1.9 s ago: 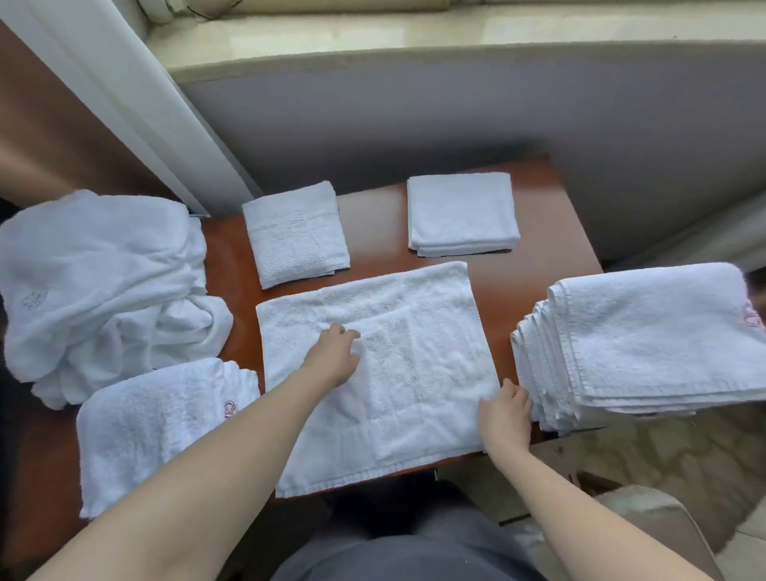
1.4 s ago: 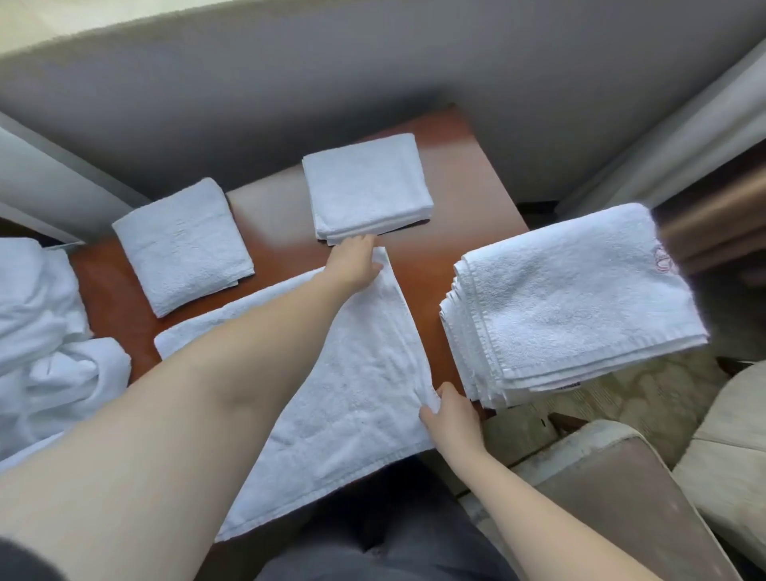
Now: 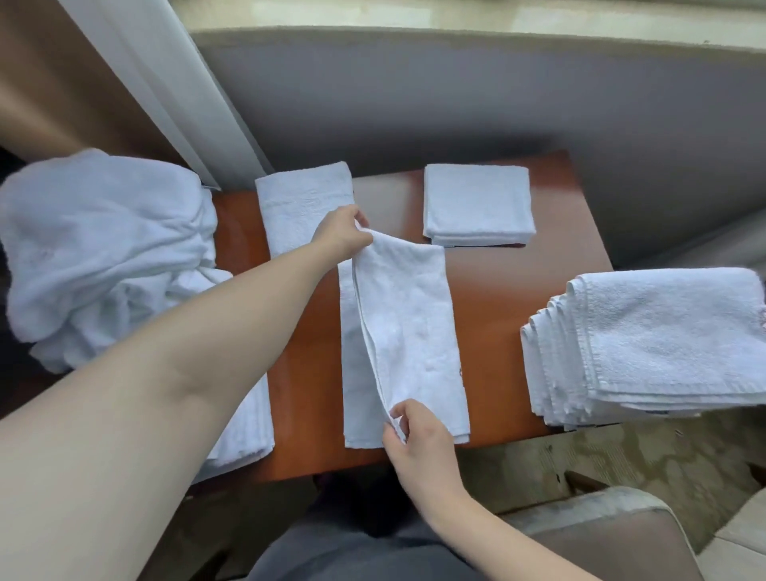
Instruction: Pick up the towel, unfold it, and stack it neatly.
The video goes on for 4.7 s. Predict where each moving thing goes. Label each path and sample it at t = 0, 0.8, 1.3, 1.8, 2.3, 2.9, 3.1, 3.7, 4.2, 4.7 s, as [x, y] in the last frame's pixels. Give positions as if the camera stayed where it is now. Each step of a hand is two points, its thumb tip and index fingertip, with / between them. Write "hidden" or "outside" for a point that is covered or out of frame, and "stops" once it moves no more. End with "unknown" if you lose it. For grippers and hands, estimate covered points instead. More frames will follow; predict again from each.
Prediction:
white towel with red logo: [405, 341] [395, 346] [394, 341] [389, 310] [382, 318] [384, 360] [387, 360] [386, 352] [313, 319] [146, 385]
left hand: [363, 236]/[366, 228] [366, 336]/[327, 334] [367, 331]/[355, 332] [350, 312]/[338, 277] [322, 302]/[321, 303] [346, 368]/[331, 364] [348, 373]/[330, 364] [344, 348]/[349, 340] [230, 320]/[244, 303] [49, 400]/[72, 378]
right hand: [391, 427]/[392, 426] [442, 337]/[456, 336] [432, 325]/[435, 332] [437, 317]/[432, 281] [434, 300]/[435, 293] [420, 356]/[433, 364] [431, 359]/[440, 365] [423, 325]/[423, 340] [361, 302]/[370, 306] [174, 365]/[209, 366]

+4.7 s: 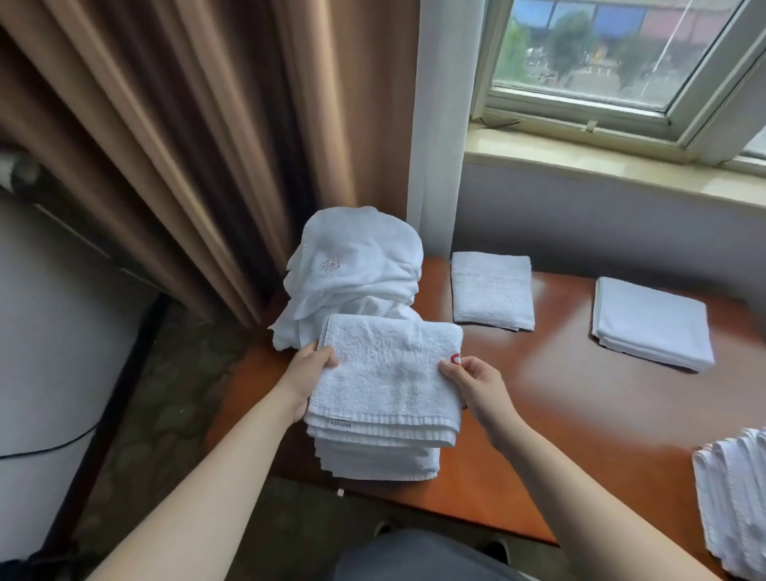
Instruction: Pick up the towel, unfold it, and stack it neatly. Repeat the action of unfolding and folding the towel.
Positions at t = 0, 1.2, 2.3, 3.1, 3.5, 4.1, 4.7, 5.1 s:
white towel with red logo: [388, 375] [491, 403] [629, 415] stops
stack of folded white towels: [377, 455] [493, 461] [545, 401] stops
white towel with flower emblem: [357, 252] [357, 252] [357, 252] [357, 252] [357, 252] [352, 252] [341, 242] [357, 253]
left hand: [337, 360]/[343, 351] [450, 395]/[450, 405] [593, 353]/[550, 348] [388, 287]/[376, 277] [299, 277]/[293, 268] [293, 276]/[288, 288] [324, 243]/[320, 229] [303, 240]/[303, 243]
right hand: [441, 364]/[446, 376] [553, 406]/[542, 403] [757, 381]/[761, 365] [454, 297]/[444, 298] [353, 284]/[354, 290] [341, 269]/[344, 268] [343, 239]/[346, 229] [415, 250]/[421, 245]

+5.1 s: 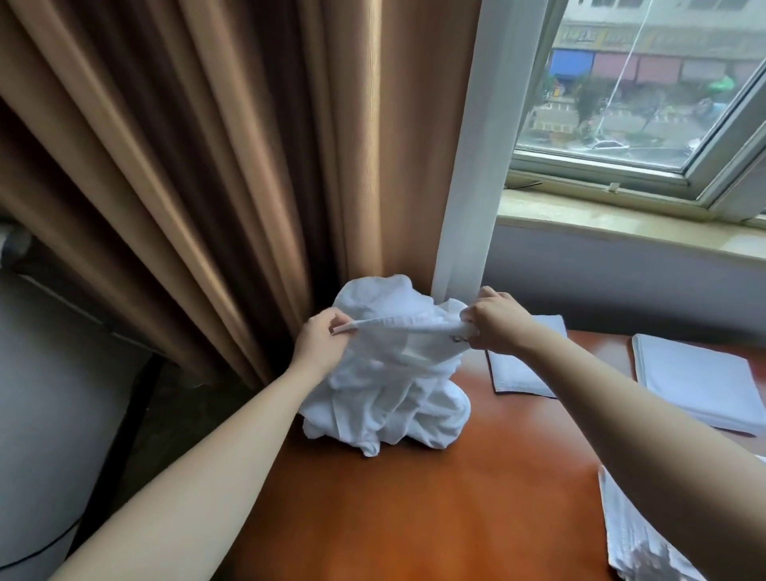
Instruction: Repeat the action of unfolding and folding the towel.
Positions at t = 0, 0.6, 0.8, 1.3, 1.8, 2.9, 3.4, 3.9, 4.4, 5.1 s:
white towel with flower emblem: [401, 333] [445, 252] [453, 245] [398, 331] [420, 328] [505, 215] [526, 133] [464, 216] [479, 213] [488, 256]
left hand: [351, 331]/[353, 335] [373, 186]/[376, 209] [387, 184]/[395, 200] [339, 315]/[342, 326] [385, 310]/[396, 314] [420, 361]/[402, 323] [427, 328]/[396, 293] [449, 248]/[443, 253] [466, 215]/[467, 234] [506, 59]/[503, 75]
right hand: [473, 336]/[481, 333] [548, 215]/[566, 229] [552, 194]/[567, 206] [460, 313]/[475, 285] [395, 366]/[427, 351] [525, 222]/[526, 217] [551, 106]/[560, 115] [468, 116]/[476, 137] [489, 97]/[484, 118] [624, 168]/[556, 201]

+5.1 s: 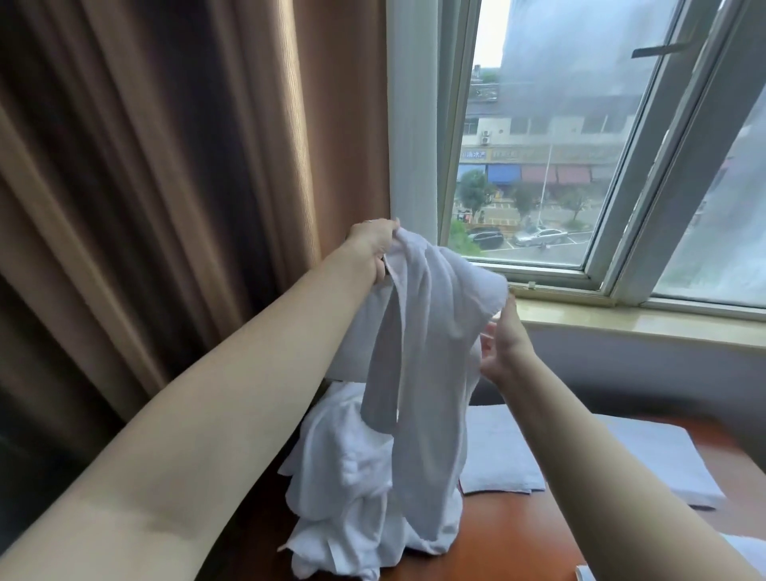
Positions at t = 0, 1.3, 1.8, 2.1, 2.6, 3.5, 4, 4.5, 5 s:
white towel with flower emblem: [425, 359] [369, 363] [371, 365] [381, 371] [407, 397] outside outside outside outside
left hand: [401, 224]/[402, 232] [236, 291]/[240, 287] [234, 281]/[235, 259] [248, 289]/[245, 282] [271, 338]/[267, 315] [265, 553]/[256, 574] [305, 547]/[305, 562] outside outside
right hand: [505, 287]/[466, 313] [490, 264]/[486, 270] [524, 263]/[517, 263] [523, 285]/[540, 272] [533, 334]/[533, 307] [577, 518]/[582, 527] [530, 535]/[537, 545] outside outside

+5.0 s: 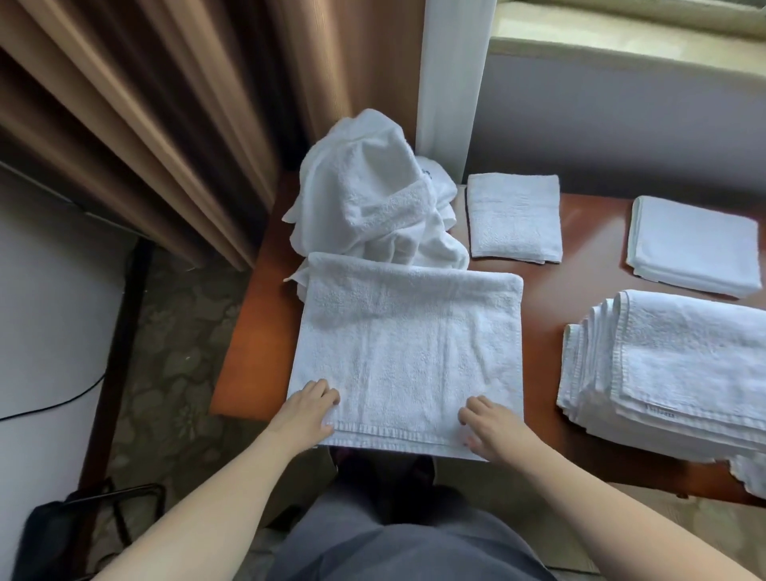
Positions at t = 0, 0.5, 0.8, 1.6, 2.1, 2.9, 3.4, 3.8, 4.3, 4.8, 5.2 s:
white towel with flower emblem: [409, 357] [408, 346] [407, 340] [409, 354] [411, 356] [438, 382] [481, 371] [457, 359] [411, 360] [401, 369] [403, 371]
left hand: [333, 423]/[336, 402] [325, 411]/[335, 385] [315, 411]/[334, 381] [314, 436]/[316, 440] [356, 388]/[354, 386] [516, 279]/[506, 280] [570, 264]/[558, 269] [514, 249]/[503, 253] [378, 266]/[380, 270] [357, 332]/[346, 339] [378, 363]/[351, 367]
right hand: [467, 437]/[464, 417] [469, 431]/[465, 412] [460, 417]/[461, 406] [502, 440]/[501, 436] [506, 413]/[516, 411] [517, 423]/[522, 438] [570, 437]/[578, 446] [519, 447]/[532, 450] [389, 442]/[402, 439] [441, 361]/[456, 358] [441, 360]/[450, 373]

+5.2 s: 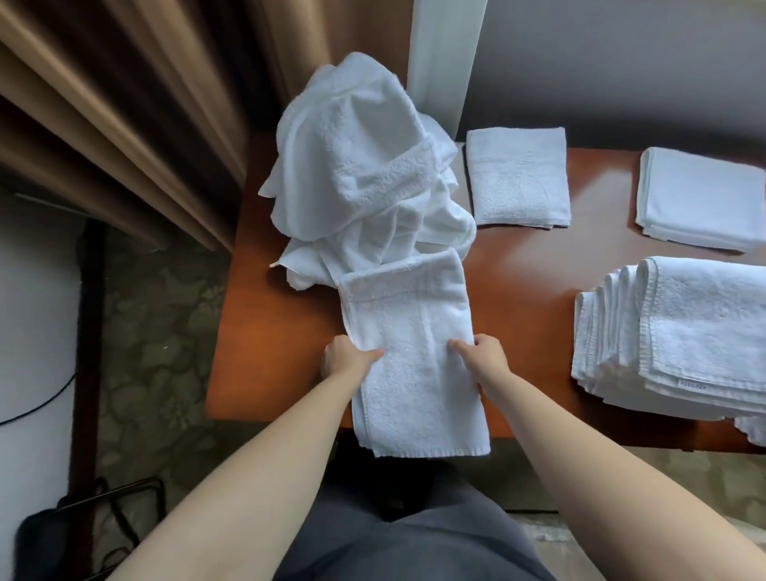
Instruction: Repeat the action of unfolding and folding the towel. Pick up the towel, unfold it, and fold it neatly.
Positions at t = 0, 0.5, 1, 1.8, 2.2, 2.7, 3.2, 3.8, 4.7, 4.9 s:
white towel with flower emblem: [413, 356] [417, 354] [420, 345] [414, 376] [405, 367] [407, 363] [367, 365] [275, 360] [284, 360] [284, 360]
left hand: [385, 349]/[356, 356] [386, 353]/[356, 349] [381, 328]/[352, 307] [351, 331]/[334, 338] [351, 357]/[327, 346] [379, 372]/[339, 352] [328, 370]/[316, 365] [236, 363]/[221, 353] [289, 223]/[283, 209] [312, 242]/[303, 212]
right hand: [452, 340]/[462, 353] [458, 342]/[460, 350] [475, 336]/[485, 317] [486, 326]/[483, 327] [454, 348]/[472, 341] [450, 350]/[464, 360] [409, 357]/[427, 367] [332, 355]/[339, 357] [366, 214]/[381, 190] [377, 224]/[377, 170]

